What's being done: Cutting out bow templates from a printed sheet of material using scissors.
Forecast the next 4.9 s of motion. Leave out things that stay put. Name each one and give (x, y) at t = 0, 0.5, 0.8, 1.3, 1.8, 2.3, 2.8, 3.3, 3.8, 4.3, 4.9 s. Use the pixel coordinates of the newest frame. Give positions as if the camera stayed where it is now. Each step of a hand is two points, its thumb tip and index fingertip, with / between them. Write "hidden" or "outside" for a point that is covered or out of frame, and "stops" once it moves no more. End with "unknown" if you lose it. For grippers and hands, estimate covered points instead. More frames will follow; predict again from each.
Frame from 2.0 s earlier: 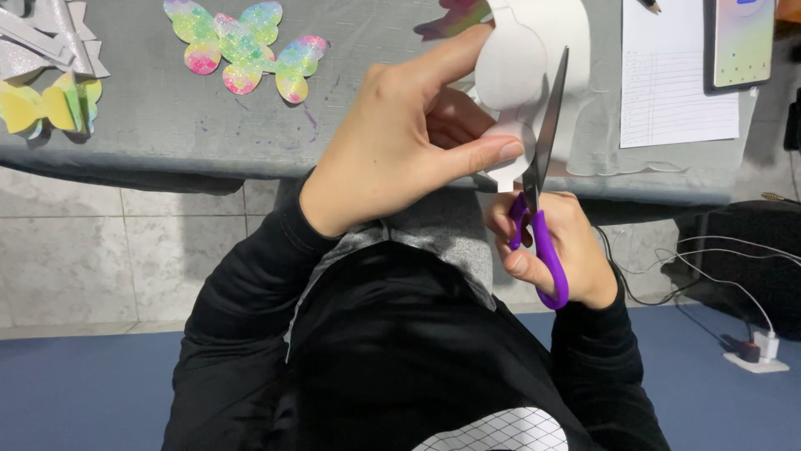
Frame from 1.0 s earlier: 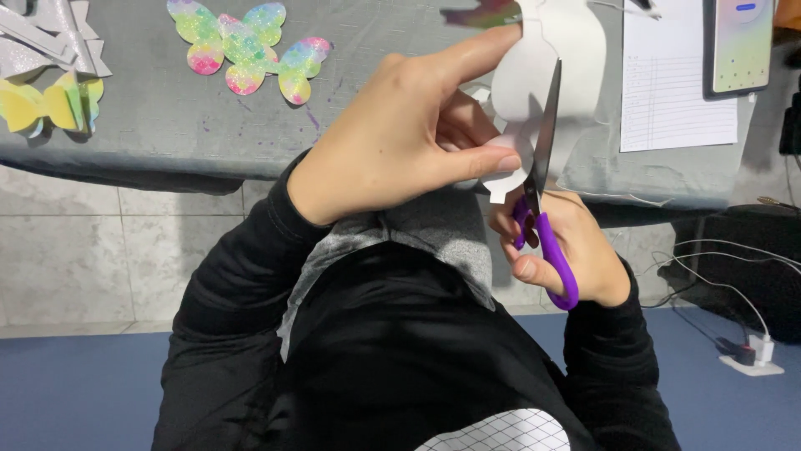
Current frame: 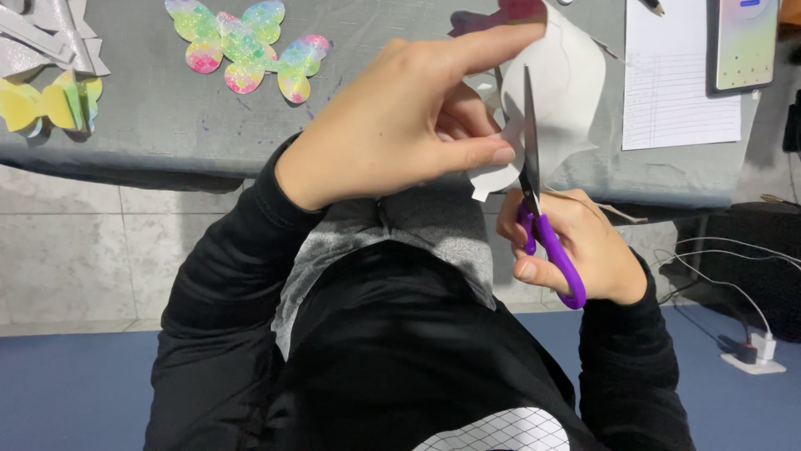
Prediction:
purple-handled scissors: (534, 205) (538, 207) (541, 211) (542, 204) (543, 202) (535, 206) (499, 226) (488, 241) stops
white-backed printed sheet with bow outlines: (553, 94) (561, 99) (561, 105) (565, 117) (561, 121) (551, 125) (501, 152) (496, 144) (496, 148) (501, 152) (519, 159)
left hand: (507, 157)/(546, 38) (501, 163)/(565, 37) (506, 172)/(570, 52) (503, 176)/(576, 62) (507, 176)/(574, 63) (507, 185)/(561, 73) (479, 200)/(453, 150) (459, 174)/(461, 166) (475, 193)/(475, 190) (481, 195)/(479, 197) (498, 159)/(492, 155)
right hand: (513, 267)/(530, 246) (512, 270)/(535, 248) (513, 276)/(547, 252) (521, 274)/(545, 244) (519, 272)/(553, 246) (512, 271)/(542, 248) (483, 279)/(502, 269) (465, 292)/(482, 283) (456, 286)/(460, 272) (457, 279)/(462, 274) (460, 276)/(469, 271)

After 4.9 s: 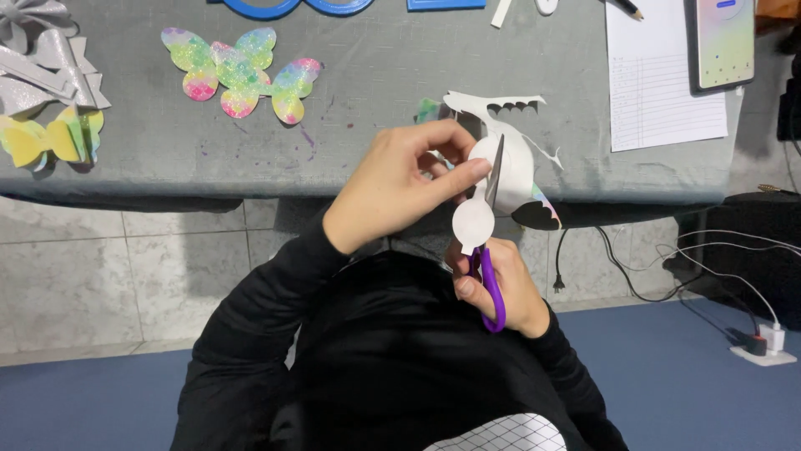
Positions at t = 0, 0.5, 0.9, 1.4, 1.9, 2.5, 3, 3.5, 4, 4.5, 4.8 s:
purple-handled scissors: (482, 249) (488, 249) (486, 250) (492, 247) (489, 247) (489, 249) (488, 249) (489, 249) (488, 247) (485, 225) (495, 213)
white-backed printed sheet with bow outlines: (503, 163) (519, 155) (514, 159) (501, 141) (491, 138) (490, 136) (492, 136) (491, 136) (493, 137) (473, 126) (488, 126)
left hand: (483, 163)/(477, 160) (489, 171)/(486, 157) (481, 172)/(487, 135) (475, 176)/(468, 114) (470, 184)/(463, 123) (470, 182)/(461, 120) (472, 186)/(462, 127) (471, 187)/(462, 129) (475, 180)/(472, 124) (474, 180)/(451, 115) (478, 186)/(474, 127)
right hand: (454, 279)/(464, 274) (456, 284)/(461, 273) (448, 286)/(465, 271) (463, 287)/(469, 280) (465, 286)/(472, 272) (460, 285)/(477, 278) (461, 283)/(476, 273) (460, 282)/(480, 276) (460, 279)/(476, 274) (462, 272)/(457, 258) (473, 284)/(472, 259)

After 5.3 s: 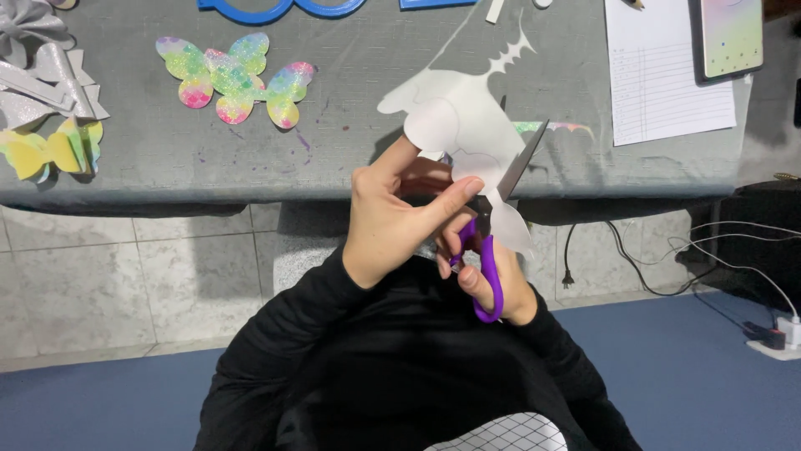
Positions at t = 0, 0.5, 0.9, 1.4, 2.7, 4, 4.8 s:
left hand: (476, 184)/(456, 148) (478, 184)/(460, 159) (472, 183)/(453, 133) (475, 186)/(457, 142) (484, 187)/(461, 156) (485, 187)/(466, 181) (486, 193)/(457, 174)
right hand: (462, 273)/(455, 253) (466, 272)/(451, 254) (465, 273)/(462, 259) (468, 279)/(458, 258) (470, 280)/(467, 261) (473, 289)/(464, 260) (473, 283)/(473, 264)

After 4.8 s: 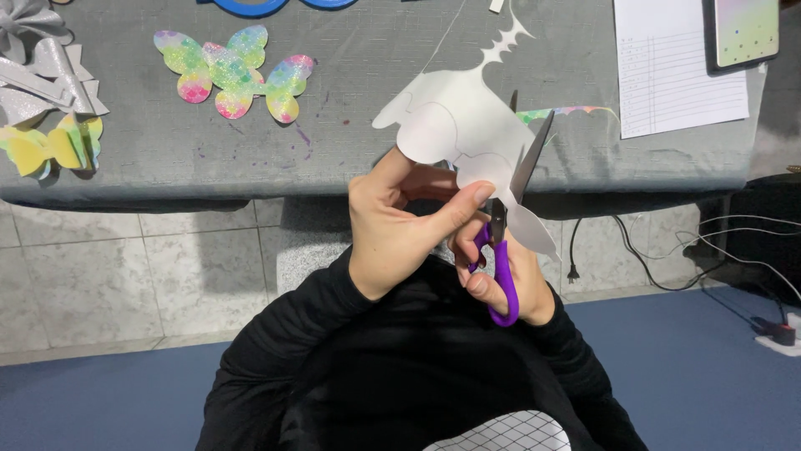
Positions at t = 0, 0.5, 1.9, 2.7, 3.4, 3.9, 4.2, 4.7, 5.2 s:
purple-handled scissors: (498, 223) (503, 228) (511, 214) (512, 223) (509, 216) (511, 217) (513, 219) stops
white-backed printed sheet with bow outlines: (473, 128) (474, 123) (477, 112) (479, 101) (492, 96) (493, 94) (500, 99) (508, 97) (513, 100)
left hand: (485, 190)/(456, 170) (484, 189)/(458, 141) (484, 182)/(461, 118) (484, 182)/(472, 101) (488, 179)/(478, 84) (483, 179)/(479, 77) (481, 182)/(480, 77) (482, 174)/(487, 56) (480, 178)/(496, 60)
right hand: (473, 281)/(473, 261) (478, 285)/(483, 269) (485, 286)/(491, 269) (488, 281)/(510, 267) (492, 280)/(485, 265) (487, 280)/(502, 259) (485, 284)/(509, 265) (486, 279)/(506, 257) (489, 282)/(522, 259)

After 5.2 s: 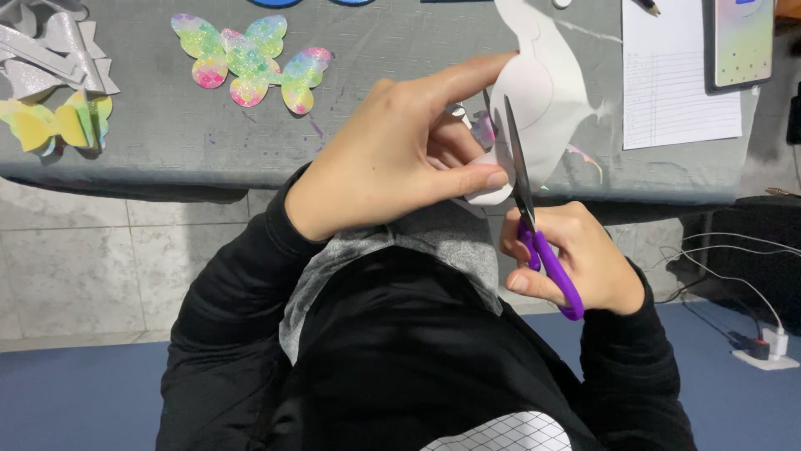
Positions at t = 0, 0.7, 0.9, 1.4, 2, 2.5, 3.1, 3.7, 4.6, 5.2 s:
purple-handled scissors: (529, 218) (527, 211) (529, 212) (527, 214) (528, 213) (511, 211) (480, 226) (478, 231) (483, 235) (490, 237)
white-backed printed sheet with bow outlines: (538, 103) (539, 106) (538, 110) (542, 120) (546, 124) (518, 115) (483, 145) (484, 143) (496, 139) (494, 128)
left hand: (499, 178)/(524, 63) (493, 176)/(532, 72) (492, 180)/(533, 74) (488, 191)/(538, 88) (492, 193)/(541, 88) (479, 174)/(500, 92) (463, 179)/(446, 170) (466, 185)/(464, 186) (475, 155)/(476, 149) (478, 159)/(476, 158)
right hand: (499, 283)/(530, 261) (506, 274)/(531, 249) (510, 277)/(539, 251) (512, 283)/(530, 249) (511, 281)/(541, 252) (490, 271)/(514, 253) (452, 265)/(472, 261) (446, 265)/(465, 262) (450, 270)/(469, 275) (454, 265)/(472, 263)

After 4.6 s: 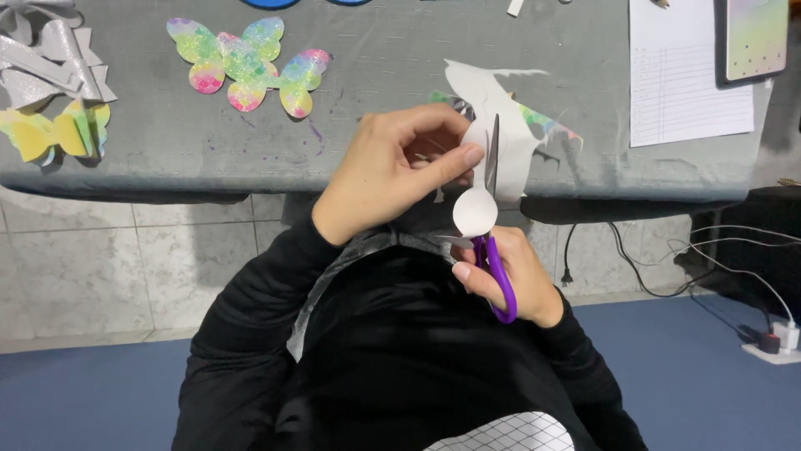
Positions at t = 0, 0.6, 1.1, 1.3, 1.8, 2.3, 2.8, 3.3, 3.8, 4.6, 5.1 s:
purple-handled scissors: (486, 233) (493, 234) (493, 235) (497, 228) (497, 228) (499, 228) (500, 213) (502, 214) (499, 217) (510, 220) (513, 213)
white-backed printed sheet with bow outlines: (498, 135) (496, 125) (493, 119) (502, 117) (500, 112) (502, 110) (488, 131) (485, 129) (478, 111) (494, 103) (505, 107)
left hand: (476, 152)/(478, 146) (479, 157)/(477, 156) (480, 158)/(477, 156) (483, 162)/(482, 159) (488, 163)/(478, 166) (490, 165)/(481, 166) (492, 174)/(481, 180) (492, 176)/(473, 189) (489, 166)/(469, 150) (496, 170)/(481, 101) (501, 178)/(492, 99)
right hand: (452, 268)/(471, 273) (456, 264)/(474, 261) (458, 264)/(478, 266) (456, 263)/(467, 253) (461, 261)/(468, 256) (461, 259)/(467, 254) (454, 258)/(471, 255) (462, 258)/(478, 258) (457, 258)/(479, 257) (467, 258)/(487, 259) (474, 265)/(488, 253)

